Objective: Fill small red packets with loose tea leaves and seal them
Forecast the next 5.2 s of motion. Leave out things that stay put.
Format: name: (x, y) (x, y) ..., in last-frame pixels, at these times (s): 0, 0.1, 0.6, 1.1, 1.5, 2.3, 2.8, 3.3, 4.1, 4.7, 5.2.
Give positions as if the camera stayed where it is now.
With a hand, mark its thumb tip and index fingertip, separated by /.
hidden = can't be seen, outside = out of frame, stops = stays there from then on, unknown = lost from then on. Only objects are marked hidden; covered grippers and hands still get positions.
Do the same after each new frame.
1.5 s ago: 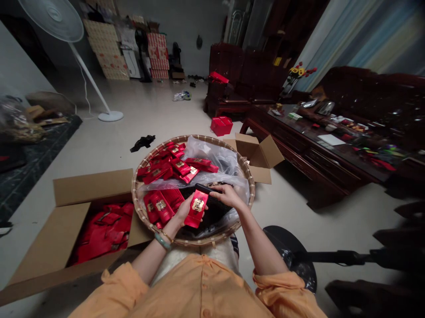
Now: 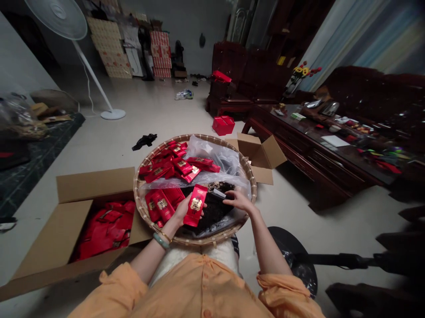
red foil tea packet with gold label: (163, 206) (163, 206) (163, 206) (163, 206) (163, 206) (179, 199) (197, 203) (199, 206) (201, 203) (196, 209) (195, 210)
left hand: (193, 193)/(203, 202) (193, 193)/(204, 202) (199, 188)/(202, 190) (202, 190)/(202, 191) (187, 184)/(192, 184) (172, 194)/(166, 189) (198, 202)/(196, 208) (199, 206)/(199, 210) (193, 201)/(196, 198) (187, 196)/(192, 203) (185, 197)/(188, 203)
right hand: (223, 202)/(223, 194) (224, 204)/(224, 197) (207, 188)/(208, 193) (203, 192)/(206, 197) (199, 195)/(200, 191) (190, 207)/(190, 203) (209, 198)/(205, 185) (207, 194)/(209, 196) (208, 201)/(207, 200) (203, 211)/(195, 208) (205, 207)/(196, 207)

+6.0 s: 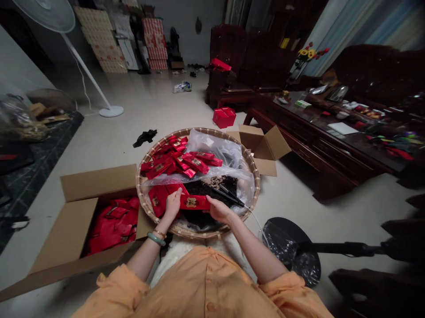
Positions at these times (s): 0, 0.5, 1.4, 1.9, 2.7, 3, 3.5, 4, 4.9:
red foil tea packet with gold label: (193, 202) (196, 203) (189, 198) (189, 196) (187, 194) (189, 194) (194, 191) (195, 192) (205, 189)
handful of loose tea leaves: hidden hidden hidden hidden (212, 189) (213, 190) (215, 189) (217, 189) (218, 176)
left hand: (180, 189)/(184, 196) (197, 208)/(200, 195) (193, 201)/(190, 189) (192, 200)/(189, 189) (191, 196)/(186, 186) (193, 196)/(189, 186) (197, 196)/(194, 185) (197, 197)/(195, 186) (207, 196)/(203, 184)
right hand: (206, 194)/(197, 201) (198, 197)/(189, 203) (212, 196)/(210, 190) (194, 198)/(197, 186) (204, 186)/(206, 184) (215, 181)/(209, 183) (219, 179)/(215, 179) (221, 180)/(220, 180) (229, 167)/(220, 169)

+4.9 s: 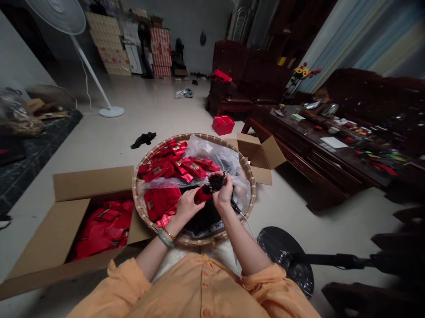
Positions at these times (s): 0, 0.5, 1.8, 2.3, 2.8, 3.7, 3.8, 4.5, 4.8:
red foil tea packet with gold label: (203, 194) (200, 195) (196, 193) (196, 195) (194, 196) (194, 203) (194, 205) (200, 204) (200, 203)
left hand: (204, 201)/(201, 189) (203, 201)/(200, 186) (200, 198)/(195, 184) (200, 200)/(196, 185) (197, 196)/(195, 190) (196, 192)/(194, 192) (196, 191)/(194, 192) (205, 205)/(203, 206) (201, 195)/(204, 199)
right hand: (228, 174)/(219, 174) (219, 175)/(208, 175) (205, 190)/(202, 185) (199, 194)/(194, 193) (209, 191)/(207, 188) (199, 190)/(198, 191) (199, 189)/(199, 190) (202, 183)/(210, 190) (204, 183)/(210, 190)

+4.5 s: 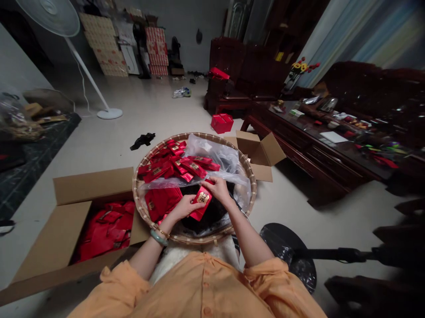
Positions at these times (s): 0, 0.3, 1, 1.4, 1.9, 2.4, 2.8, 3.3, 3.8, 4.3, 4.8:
red foil tea packet with gold label: (201, 203) (200, 202) (198, 208) (196, 203) (195, 204) (195, 208) (194, 207) (194, 209) (194, 214) stops
black handheld heat sealer: (232, 201) (232, 201) (232, 201) (228, 196) (220, 188) (208, 190) (206, 189) (207, 190) (209, 193) stops
left hand: (205, 204)/(203, 204) (201, 194)/(204, 198) (206, 198)/(206, 197) (202, 196)/(202, 195) (203, 200)/(202, 195) (204, 201)/(203, 198) (193, 188)/(203, 197) (193, 185)/(202, 190) (198, 186)/(204, 187) stops
right hand: (202, 182)/(210, 188) (204, 182)/(209, 189) (201, 184)/(202, 191) (223, 196)/(227, 189) (221, 194)/(218, 185) (208, 193)/(204, 189) (209, 192)/(204, 186) (208, 193)/(204, 188) (205, 193)/(204, 191) stops

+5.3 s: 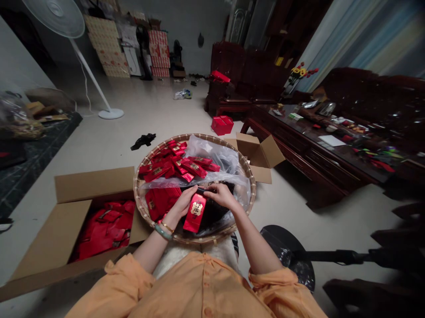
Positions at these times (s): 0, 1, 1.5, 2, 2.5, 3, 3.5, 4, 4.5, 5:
black handheld heat sealer: (210, 193) (218, 193) hidden hidden hidden hidden (227, 202) stops
red foil tea packet with gold label: hidden hidden hidden hidden hidden hidden (165, 198) (184, 196) (193, 204) (196, 206)
left hand: (200, 186)/(203, 188) (198, 190)/(197, 188) (198, 187)/(201, 195) (190, 187)/(196, 190) (157, 207)/(158, 195) (157, 199)/(147, 189) (166, 197)/(156, 190) (184, 196)/(175, 185) (193, 201)/(193, 207) (194, 204)/(196, 204)
right hand: (205, 193)/(204, 192) (215, 195)/(215, 192) (206, 190)/(205, 190) (200, 188)/(201, 185) (204, 182)/(204, 179) (200, 196)/(199, 194) (193, 204)/(191, 201) (197, 203)/(190, 199) (203, 198)/(201, 187) (204, 198)/(202, 201)

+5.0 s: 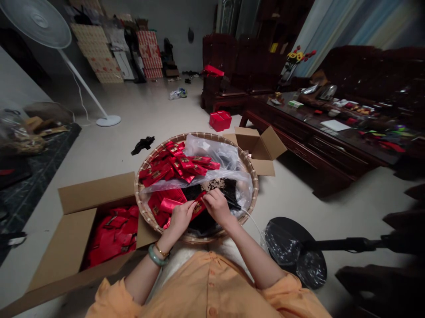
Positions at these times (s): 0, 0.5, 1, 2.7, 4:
red foil tea packet with gold label: (198, 207) (202, 210) (205, 200) (203, 202) (190, 197)
left hand: (195, 204)/(197, 204) (198, 206)/(202, 206) (179, 206)/(183, 201) (200, 208)/(206, 194) (195, 199)/(185, 184)
right hand: (204, 198)/(202, 202) (205, 203)/(206, 205) (216, 197)/(214, 196) (206, 194)/(196, 200) (193, 205)/(199, 194)

